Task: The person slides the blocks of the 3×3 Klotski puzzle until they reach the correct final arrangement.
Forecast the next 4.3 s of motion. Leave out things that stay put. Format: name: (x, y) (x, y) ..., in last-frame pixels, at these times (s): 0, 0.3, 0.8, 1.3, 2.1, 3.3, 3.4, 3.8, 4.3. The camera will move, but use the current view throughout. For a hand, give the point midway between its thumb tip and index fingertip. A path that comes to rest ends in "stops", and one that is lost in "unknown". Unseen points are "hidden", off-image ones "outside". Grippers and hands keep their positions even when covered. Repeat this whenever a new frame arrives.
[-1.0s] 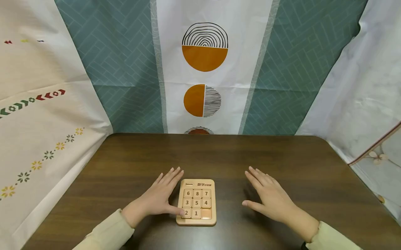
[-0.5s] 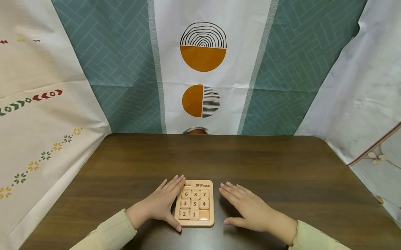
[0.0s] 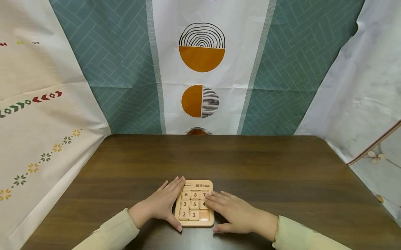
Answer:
wooden number 4 tile: (204, 204) (204, 203) (204, 203) (204, 212) stops
right hand: (206, 216) (206, 216) (205, 216) (206, 230) (203, 208) (198, 207) unknown

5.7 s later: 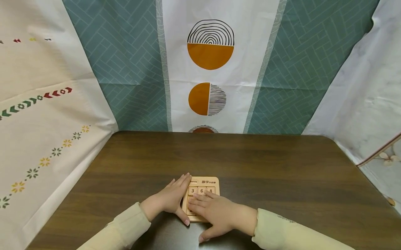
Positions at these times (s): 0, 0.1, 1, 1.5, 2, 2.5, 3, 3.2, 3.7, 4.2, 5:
wooden number 2 tile: (191, 208) (191, 208) (192, 200) stops
wooden number 1 tile: hidden hidden (201, 209) (194, 210) (192, 209) (192, 210) (192, 209) (192, 209) (192, 209) (192, 209) (202, 209)
right hand: (191, 222) (191, 229) (200, 232) (195, 233) (192, 232) (194, 232) (212, 229) (215, 230) (215, 229) (197, 230) (203, 226)

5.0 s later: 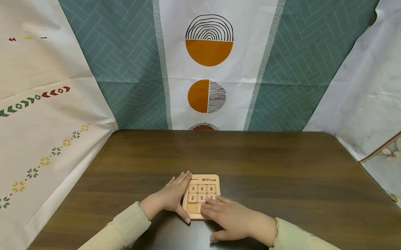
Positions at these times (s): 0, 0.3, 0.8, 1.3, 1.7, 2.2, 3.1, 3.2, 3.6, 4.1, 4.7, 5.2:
wooden number 8 tile: (211, 189) (211, 189) (211, 189) (211, 189) (211, 189) (211, 189) (210, 188) (210, 188) (203, 189) stops
wooden number 6 tile: (202, 188) (202, 188) (202, 188) (202, 188) (202, 188) (202, 189) (193, 188) stops
wooden number 3 tile: (193, 188) (193, 188) (193, 188) (192, 190) (192, 198) stops
wooden number 2 tile: (192, 198) (192, 198) (192, 202) (191, 208) stops
right hand: (203, 224) (192, 214) unknown

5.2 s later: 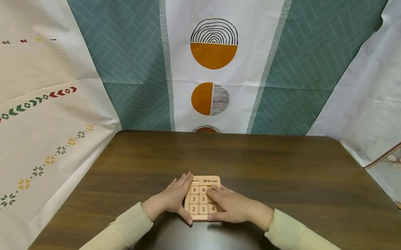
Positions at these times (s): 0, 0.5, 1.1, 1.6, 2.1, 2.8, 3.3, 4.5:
wooden number 4 tile: (213, 208) (213, 208) (213, 208) (214, 209) (215, 204) (217, 196) (217, 196) hidden
wooden number 7 tile: (212, 197) (213, 197) (214, 189) stops
wooden number 1 tile: (204, 209) (204, 209) (204, 209) (204, 209) (204, 209) (208, 206) (217, 206) hidden
right hand: (204, 203) (209, 215) (209, 210) (211, 234) (212, 228) (204, 223) (213, 222) (204, 215)

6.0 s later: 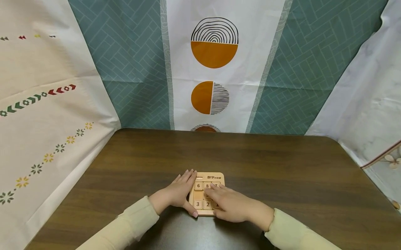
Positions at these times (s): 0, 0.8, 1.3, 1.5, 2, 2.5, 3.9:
wooden number 7 tile: (216, 185) (216, 185) hidden hidden hidden (214, 186) (207, 185)
wooden number 8 tile: (207, 185) (207, 185) (207, 186) (206, 186) (199, 186) stops
wooden number 6 tile: (199, 185) (199, 191) (198, 194) stops
right hand: (207, 200) (202, 203) (208, 198) (207, 198) (204, 197) (214, 197) (212, 207)

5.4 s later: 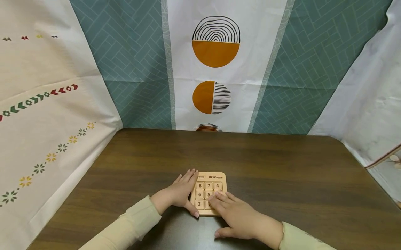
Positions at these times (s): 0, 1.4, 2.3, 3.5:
wooden number 8 tile: (200, 185) (200, 185) (200, 185) (200, 194)
wooden number 6 tile: (200, 194) (200, 194) (199, 195) (198, 205)
right hand: (209, 217) (200, 219) (199, 210) (197, 214)

